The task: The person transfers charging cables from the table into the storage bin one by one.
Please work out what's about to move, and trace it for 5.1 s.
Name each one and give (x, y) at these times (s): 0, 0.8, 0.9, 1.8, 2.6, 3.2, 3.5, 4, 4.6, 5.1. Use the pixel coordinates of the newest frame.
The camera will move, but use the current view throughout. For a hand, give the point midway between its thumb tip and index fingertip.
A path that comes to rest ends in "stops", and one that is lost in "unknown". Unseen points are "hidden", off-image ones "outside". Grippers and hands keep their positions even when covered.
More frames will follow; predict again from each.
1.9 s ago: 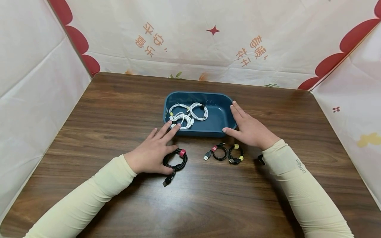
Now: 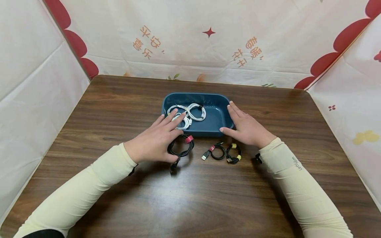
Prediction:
large coiled black cable with red strap: (181, 147) (192, 124) (193, 121) (208, 114) (214, 108) (217, 111) (216, 111) stops
left hand: (186, 146) (199, 125) (200, 122) (213, 113) (219, 109) (223, 109) (223, 108) (221, 107) (221, 108) (221, 129)

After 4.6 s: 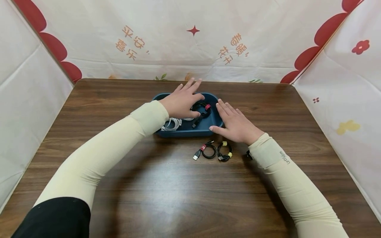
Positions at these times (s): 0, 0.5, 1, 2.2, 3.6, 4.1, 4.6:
small coiled black cable with pink strap: (208, 151) (208, 151) (208, 151) (204, 155) (200, 154) stops
left hand: (209, 107) (209, 128) (212, 141) (209, 155) (207, 155) (203, 156) (204, 157)

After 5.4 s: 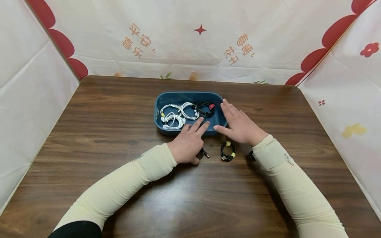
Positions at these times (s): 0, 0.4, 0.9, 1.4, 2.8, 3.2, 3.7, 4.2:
small coiled black cable with pink strap: (201, 154) (202, 154) (201, 152) (202, 139) (211, 116) (214, 119) stops
left hand: (204, 155) (207, 156) (208, 154) (206, 143) (215, 119) (217, 121) (219, 123) (219, 124)

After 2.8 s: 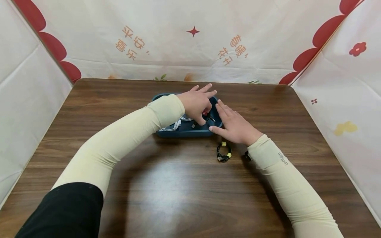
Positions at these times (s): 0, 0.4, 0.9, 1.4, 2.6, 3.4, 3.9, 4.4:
left hand: (210, 119) (212, 122) (214, 124) (214, 124) (210, 115) (212, 152) (220, 169) (229, 163)

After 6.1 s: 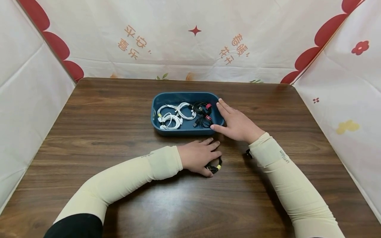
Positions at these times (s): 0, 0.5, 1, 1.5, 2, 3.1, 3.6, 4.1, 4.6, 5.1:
coiled black cable with yellow straps: (214, 165) (213, 165) (211, 163) (207, 163) (207, 162) (205, 170) (203, 152) (202, 130) (202, 113) (199, 114)
left hand: (224, 164) (225, 166) (223, 165) (218, 163) (216, 160) (211, 170) (211, 152) (210, 133) (209, 116) (204, 116)

